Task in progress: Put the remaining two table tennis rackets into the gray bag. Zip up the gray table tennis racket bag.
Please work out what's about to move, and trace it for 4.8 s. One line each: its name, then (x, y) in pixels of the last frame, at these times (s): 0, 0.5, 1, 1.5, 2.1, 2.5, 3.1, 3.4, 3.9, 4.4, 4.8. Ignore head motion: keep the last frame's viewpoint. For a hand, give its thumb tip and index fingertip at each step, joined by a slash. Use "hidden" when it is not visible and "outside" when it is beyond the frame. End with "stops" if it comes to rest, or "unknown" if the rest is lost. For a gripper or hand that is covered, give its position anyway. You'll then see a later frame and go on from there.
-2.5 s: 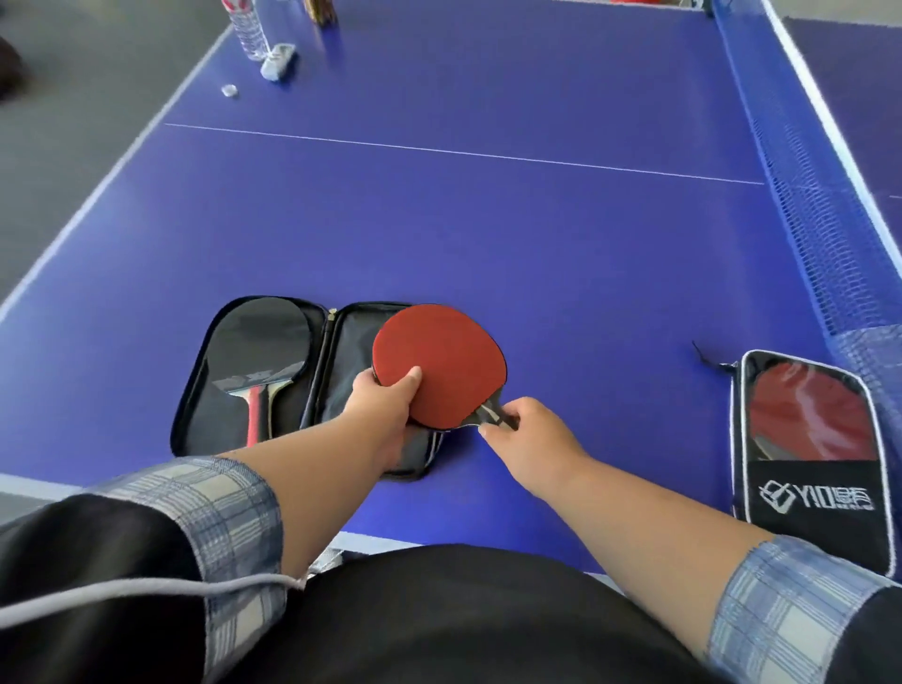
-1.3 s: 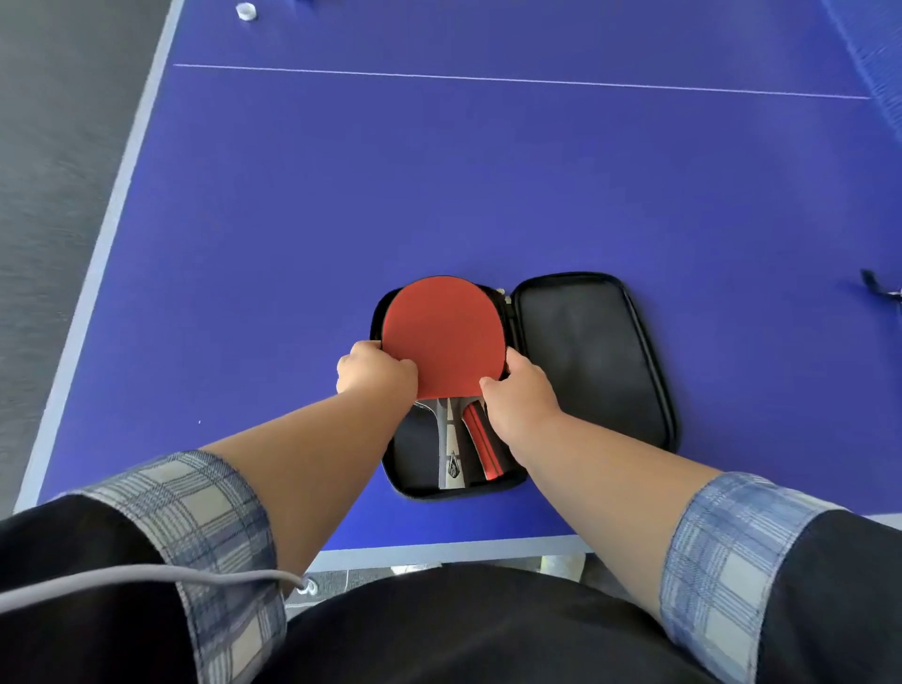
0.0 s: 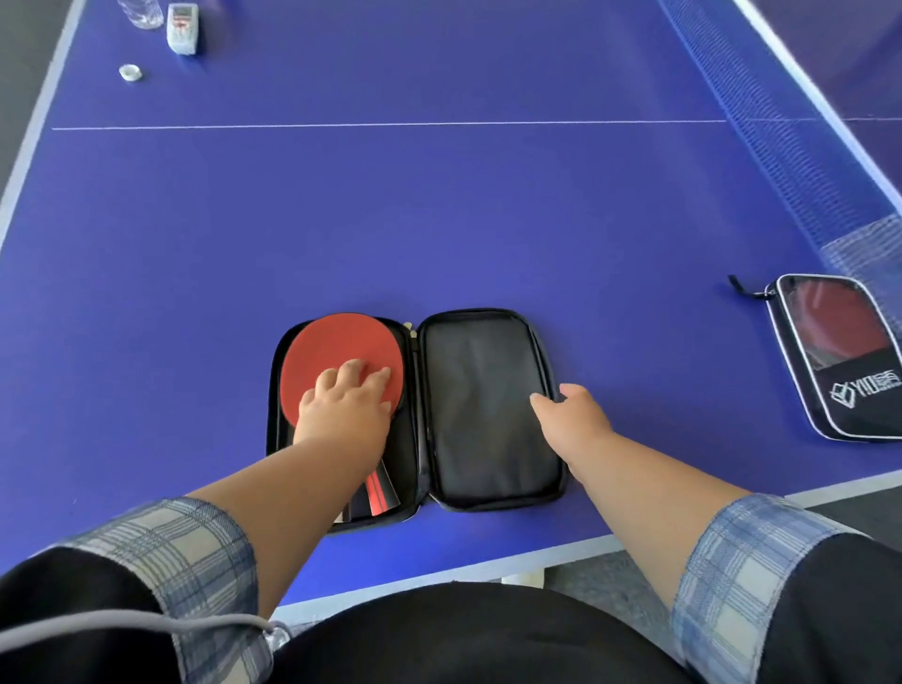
gray racket bag: (420, 416) (390, 420) (336, 414) (333, 422) (339, 426) (346, 426) (347, 427) (352, 425) (357, 422) (341, 421) (342, 424)
left hand: (384, 397)/(382, 361) (393, 358)/(402, 353) (269, 398)/(259, 368) (266, 417)/(253, 349) (380, 358)/(360, 321) (381, 364)/(368, 334) (379, 366)/(369, 337) (380, 362)/(368, 334) (378, 365)/(367, 334) (278, 348)/(279, 331) (258, 341)/(275, 338)
right hand: (536, 392)/(561, 388) (419, 404)/(400, 357) (329, 471)/(323, 409) (350, 489)/(344, 425) (421, 408)/(408, 395) (414, 340)/(406, 339) (391, 299)/(390, 303) (335, 293)/(331, 300) (268, 316)/(271, 327) (335, 318)/(319, 311) (294, 405)/(290, 356)

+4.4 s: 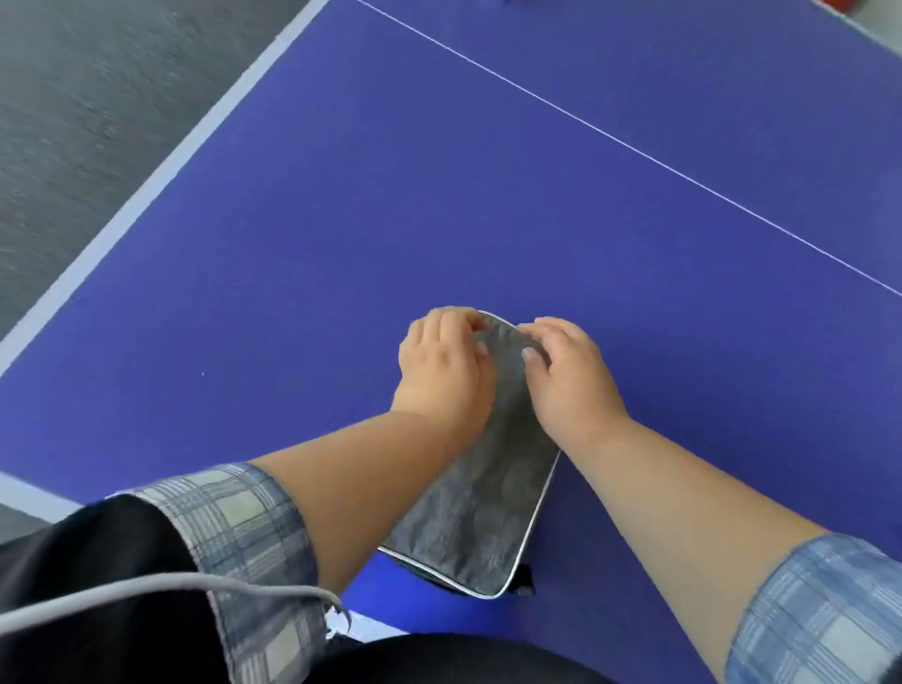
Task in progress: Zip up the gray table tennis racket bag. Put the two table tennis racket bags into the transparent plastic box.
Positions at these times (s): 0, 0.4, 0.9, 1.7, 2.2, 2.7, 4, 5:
gray racket bag: (476, 451) (466, 448) (466, 449) (469, 452) (468, 452) (460, 456) (470, 472) (525, 482)
left hand: (469, 348)/(479, 331) (435, 315)/(448, 320) (449, 324)/(455, 322) (392, 384)/(380, 386) (334, 449)/(331, 453) (307, 465)/(305, 463) (432, 607)/(427, 605) (442, 482)/(428, 424)
right hand: (533, 347)/(516, 327) (448, 412)/(461, 352) (442, 416)/(458, 355) (444, 415)/(459, 348) (441, 409)/(463, 348) (423, 451)/(415, 383) (424, 457)/(426, 382) (611, 510)/(634, 495)

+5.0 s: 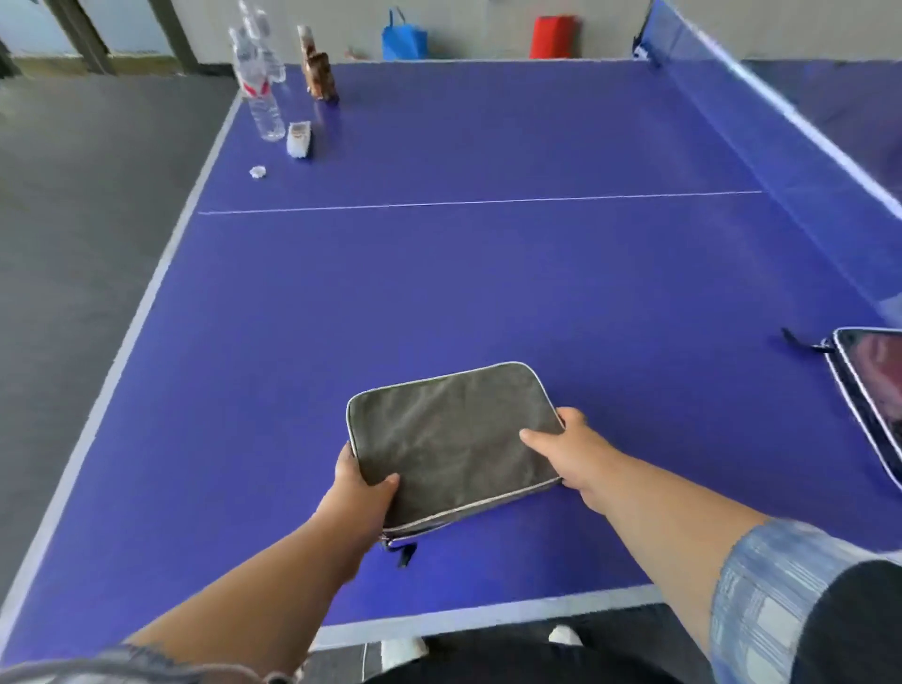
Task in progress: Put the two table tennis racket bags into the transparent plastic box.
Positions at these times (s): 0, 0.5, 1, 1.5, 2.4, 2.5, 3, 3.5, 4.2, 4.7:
gray racket bag: (454, 446) (658, 439) outside outside outside outside outside hidden outside outside
black racket bag with clear window: (872, 395) (872, 395) (872, 395) hidden hidden hidden outside outside outside hidden
left hand: (390, 474)/(365, 441) (572, 404)/(574, 364) (823, 378)/(837, 348) outside outside outside outside outside outside outside
right hand: (520, 430)/(545, 417) (758, 478)/(751, 479) outside outside outside outside outside unknown

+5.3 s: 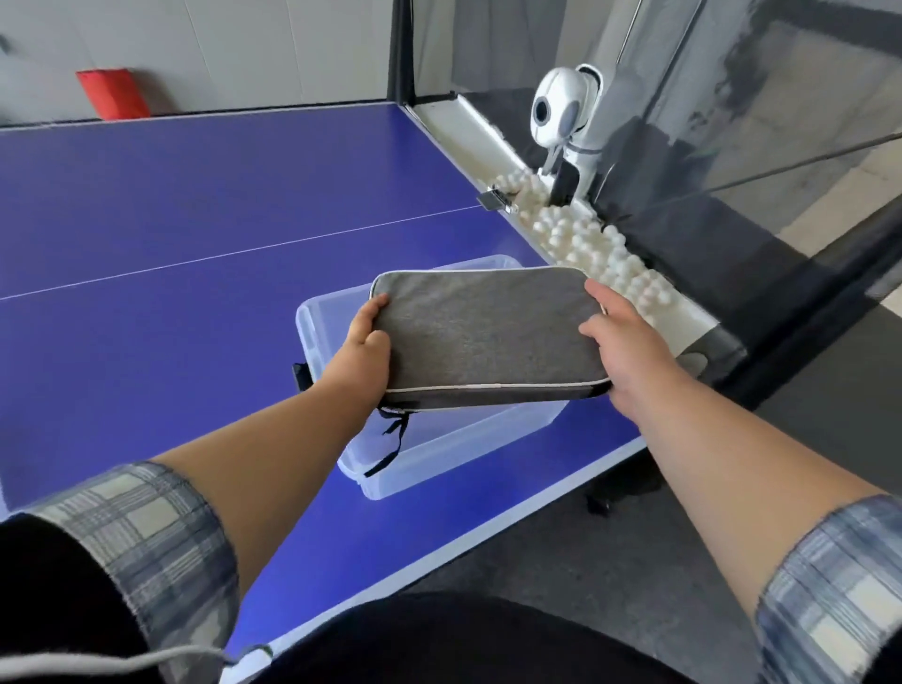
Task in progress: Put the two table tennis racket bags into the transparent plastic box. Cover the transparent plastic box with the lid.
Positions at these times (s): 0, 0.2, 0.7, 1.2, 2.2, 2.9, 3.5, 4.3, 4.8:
gray racket bag: (488, 334) (479, 323) (433, 358) (443, 373) stops
black racket bag with clear window: hidden hidden (451, 402) (466, 420) hidden hidden hidden hidden hidden
transparent plastic lid: outside outside outside outside outside outside outside (369, 311) (438, 320)
left hand: (371, 341)/(389, 295) (378, 340)/(394, 301) (360, 383)/(356, 360) (385, 391)/(361, 377) outside outside (30, 505)/(61, 464) (464, 361)/(473, 330) (554, 337)/(547, 314)
right hand: (584, 328)/(580, 280) (555, 309)/(546, 273) (488, 333)/(474, 316) (489, 347)/(479, 326) (6, 620)/(34, 574) outside/(33, 654) (54, 486)/(48, 461) (492, 313)/(479, 313) (543, 301)/(533, 303)

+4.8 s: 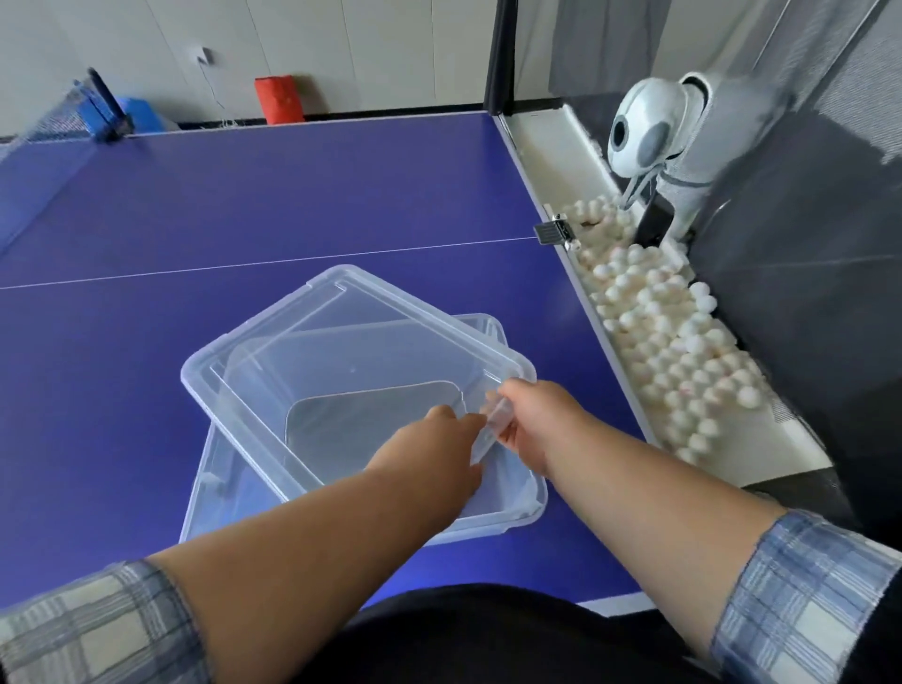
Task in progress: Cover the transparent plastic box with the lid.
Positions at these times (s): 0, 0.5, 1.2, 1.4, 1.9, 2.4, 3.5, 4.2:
transparent plastic lid: (355, 395) (360, 399) (333, 439) (326, 445) (340, 442) (332, 442) (406, 415) (441, 427)
left hand: (479, 456)/(490, 419) (544, 446)/(539, 407) (543, 437)/(526, 389) (542, 440)/(525, 398) (535, 434)/(502, 384) (526, 439)/(523, 384) (327, 453)/(317, 404) (197, 411)/(207, 390)
right hand: (499, 396)/(491, 393) (514, 370)/(519, 358) (495, 349)/(509, 326) (494, 355)/(509, 332) (504, 374)/(510, 386) (492, 421)/(527, 364) (359, 421)/(387, 372) (227, 424)/(267, 369)

